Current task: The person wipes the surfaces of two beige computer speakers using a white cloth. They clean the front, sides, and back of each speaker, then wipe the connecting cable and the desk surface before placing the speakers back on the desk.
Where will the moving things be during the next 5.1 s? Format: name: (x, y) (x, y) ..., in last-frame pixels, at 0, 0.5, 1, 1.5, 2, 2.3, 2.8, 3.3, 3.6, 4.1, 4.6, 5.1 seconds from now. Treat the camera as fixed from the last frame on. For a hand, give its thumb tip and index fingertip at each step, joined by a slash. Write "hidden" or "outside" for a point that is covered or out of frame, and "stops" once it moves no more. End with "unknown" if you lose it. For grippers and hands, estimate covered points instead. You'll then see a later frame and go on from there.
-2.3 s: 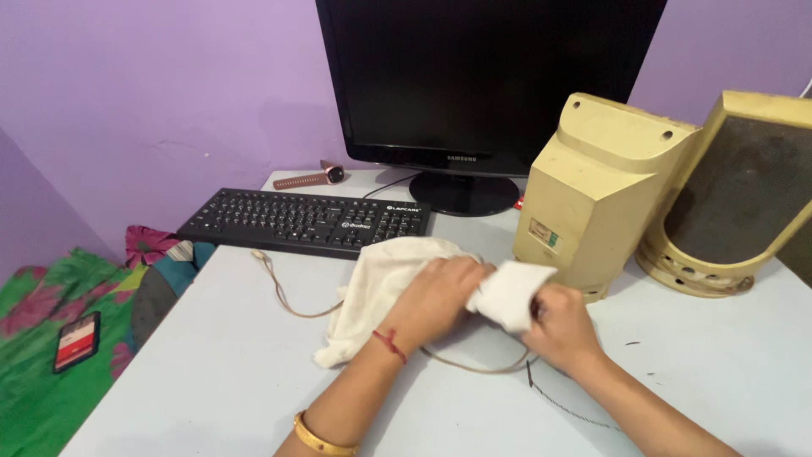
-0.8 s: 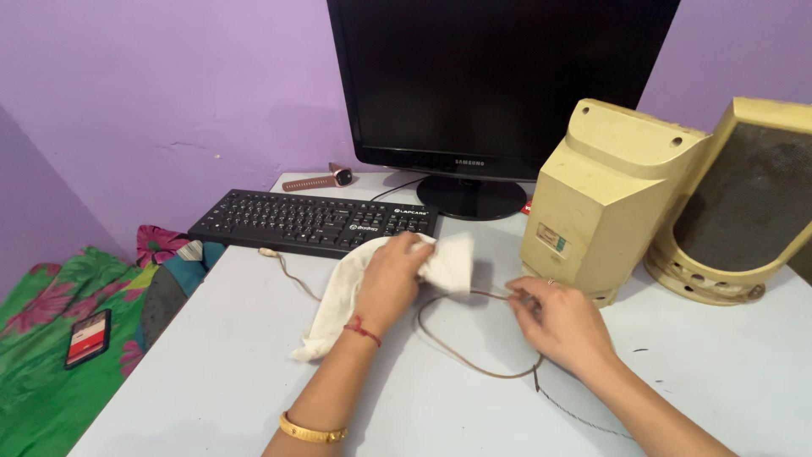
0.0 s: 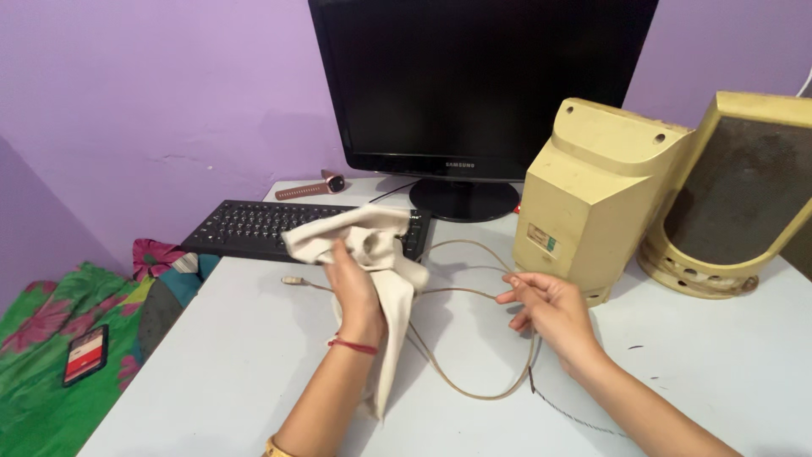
white cloth: (378, 260) (453, 291) (415, 282) (397, 279) (428, 349) (434, 318) (419, 294) (418, 278) (381, 259) (390, 308) (458, 304) (456, 341)
beige speaker cable: (476, 394) (493, 407) (480, 425) (484, 418) (558, 374) (520, 371) (487, 387) (457, 353) (458, 370) (519, 391) (543, 377) (543, 390)
left hand: (347, 240)/(350, 230) (434, 261)/(432, 246) (392, 249)/(375, 240) (379, 238)/(373, 231) (459, 342)/(483, 336) (453, 272)/(454, 265) (480, 271)/(463, 238) (411, 238)/(410, 230) (324, 234)/(353, 220) (481, 271)/(473, 293) (445, 252)/(457, 246) (478, 283)/(488, 281)
right hand: (516, 283)/(504, 282) (481, 333)/(471, 332) (480, 355)/(467, 353) (509, 299)/(494, 283) (508, 288)/(489, 285) (519, 277)/(496, 274) (509, 284)/(491, 299) (510, 287)/(497, 279) (512, 294)/(499, 293) (490, 297)/(494, 329) (532, 268)/(508, 285) (511, 285)/(511, 308)

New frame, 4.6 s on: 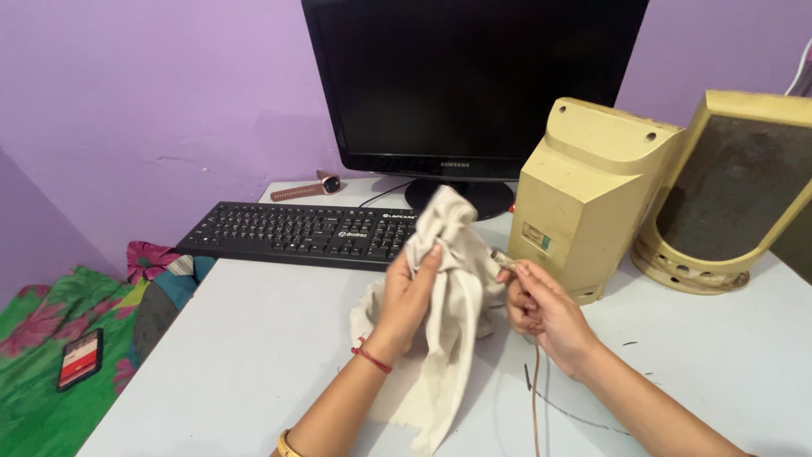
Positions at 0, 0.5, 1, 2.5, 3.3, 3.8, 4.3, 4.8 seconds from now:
white cloth: (447, 305) (444, 342) (448, 342) (381, 337) (367, 307) stops
beige computer speaker: (584, 199) (584, 199) (584, 199) (584, 199) (584, 199) (584, 199) (583, 206) (588, 219)
beige speaker cable: (535, 374) (536, 388) (543, 387) (511, 388) (491, 358) (472, 342) (476, 357) (469, 372)
left hand: (436, 253)/(448, 246) (469, 283)/(479, 280) (472, 296)/(481, 283) (461, 270)/(458, 268) (468, 286)/(474, 282) (438, 200)/(430, 166) (466, 283)/(472, 272) (449, 243)/(436, 248)
right hand: (522, 266)/(500, 284) (503, 284)/(503, 307) (506, 285)/(493, 299) (480, 298)/(479, 290) (520, 269)/(538, 256) (549, 244)/(683, 200) (549, 255)/(635, 214) (606, 267)/(583, 240)

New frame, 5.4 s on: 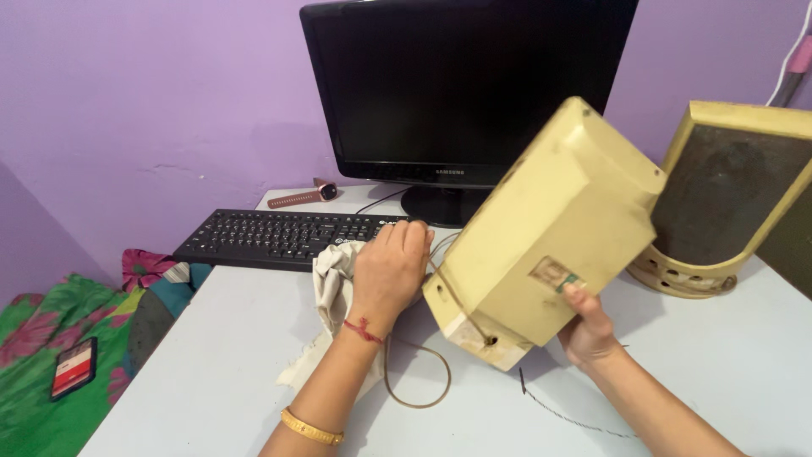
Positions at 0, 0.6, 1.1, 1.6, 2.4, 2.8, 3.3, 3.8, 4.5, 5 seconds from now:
beige computer speaker: (548, 235) (545, 232) (593, 204) (582, 205) (593, 210) (584, 217) (565, 226) (558, 233) (569, 231) (589, 202)
beige speaker cable: (438, 362) (451, 360) (431, 280) (448, 247) (466, 243) (481, 285) (483, 298) (487, 300) (521, 280) (536, 298)
left hand: (430, 232)/(417, 236) (453, 269)/(443, 258) (539, 339)/(522, 341) (510, 325)/(511, 320) (468, 270)/(463, 267) (464, 285)/(434, 282) (459, 275)/(437, 276) (439, 250)/(423, 258) (459, 273)/(467, 271) (552, 344)/(536, 345)
right hand: (569, 289)/(546, 253) (585, 273)/(551, 245) (591, 256)/(581, 225) (539, 273)/(606, 216) (567, 256)/(613, 223) (590, 267)/(590, 224) (594, 269)/(568, 240) (604, 271)/(570, 236) (625, 260)/(583, 228) (587, 245)/(584, 216)

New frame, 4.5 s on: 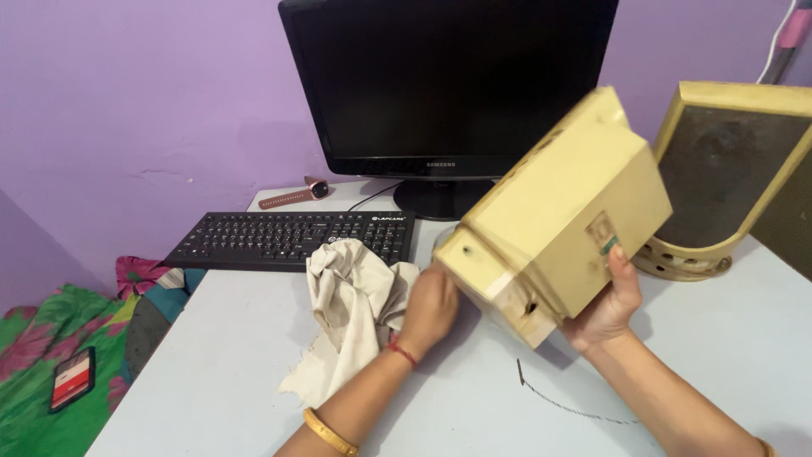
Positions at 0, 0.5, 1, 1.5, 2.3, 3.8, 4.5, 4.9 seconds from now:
beige computer speaker: (558, 222) (577, 192) (577, 190) (585, 199) (557, 219) (556, 205) stops
beige speaker cable: (514, 273) (527, 291) (479, 271) (496, 271) (489, 308) (532, 302) (522, 302) (521, 302)
left hand: (451, 269)/(459, 267) (545, 336)/(530, 338) (512, 313)/(494, 322) (518, 316)/(497, 322) (452, 276)/(437, 268) (499, 305)/(499, 293) stops
right hand: (614, 250)/(573, 218) (577, 236)/(575, 207) (552, 246)/(598, 210) (564, 236)/(600, 225) (582, 265)/(558, 232) (570, 304)/(600, 324) (550, 315)/(544, 304) (549, 318)/(545, 304)

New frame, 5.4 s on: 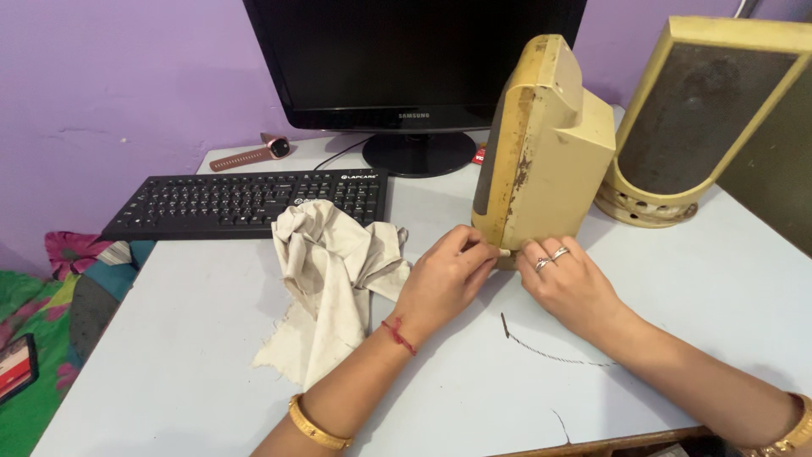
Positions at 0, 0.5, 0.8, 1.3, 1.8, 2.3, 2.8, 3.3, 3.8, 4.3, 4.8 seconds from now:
beige speaker cable: (507, 255) (513, 254) (516, 251) (527, 246) (524, 254) (527, 253) (532, 245) (535, 244) (527, 247) (530, 259) (530, 255)
left hand: (491, 263)/(495, 254) (500, 259)/(500, 245) (512, 259)/(509, 247) (518, 254)/(519, 241) (515, 261)/(512, 252) (516, 265)/(513, 261) (518, 263)/(519, 254) (520, 259)/(519, 246) (518, 260)/(507, 247) (517, 261)/(501, 251) (512, 256)/(504, 254)
right hand: (536, 274)/(529, 258) (533, 269)/(532, 251) (537, 267)/(531, 252) (539, 269)/(531, 251) (544, 273)/(532, 252) (548, 274)/(534, 253) (550, 270)/(539, 253) (551, 265)/(542, 251) (544, 264)/(527, 248) (542, 262)/(540, 249) (553, 264)/(535, 250)

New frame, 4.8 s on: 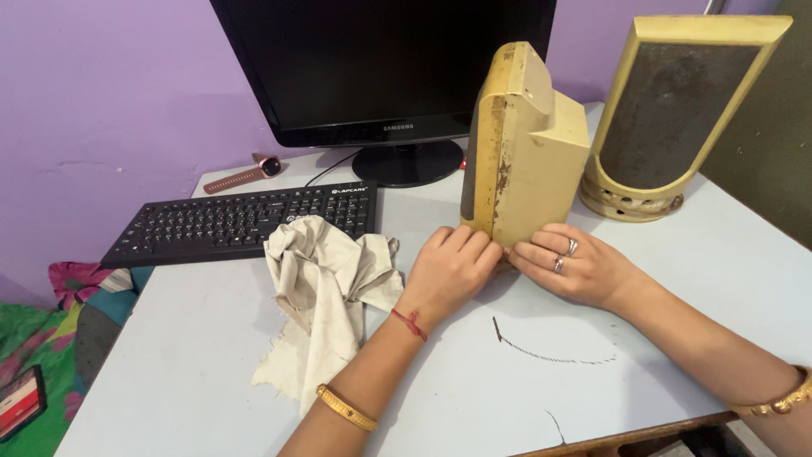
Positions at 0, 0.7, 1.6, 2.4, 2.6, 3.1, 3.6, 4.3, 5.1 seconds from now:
white cloth: (318, 294) (318, 294) (318, 294) (386, 267) (493, 182) (459, 185) (482, 192) (462, 151) (524, 80)
beige computer speaker: (520, 152) (520, 152) (518, 154) (529, 155) (528, 151) (511, 171) (515, 161) (513, 178) (540, 185)
beige speaker cable: (505, 258) (529, 251) stops
left hand: (493, 259)/(485, 258) (492, 270)/(481, 240) (479, 262)/(451, 197) (378, 234)/(365, 230) (472, 205)/(455, 157) (448, 154)/(454, 142) (491, 196)/(478, 169) (444, 118)/(456, 103) (548, 83)/(518, 50)
right hand: (533, 265)/(514, 252) (534, 265)/(541, 227) (498, 248)/(573, 165) (507, 211)/(594, 134) (522, 216)/(587, 139) (513, 230)/(569, 142) (519, 227)/(577, 143) (525, 236)/(566, 147) (524, 238)/(578, 150)

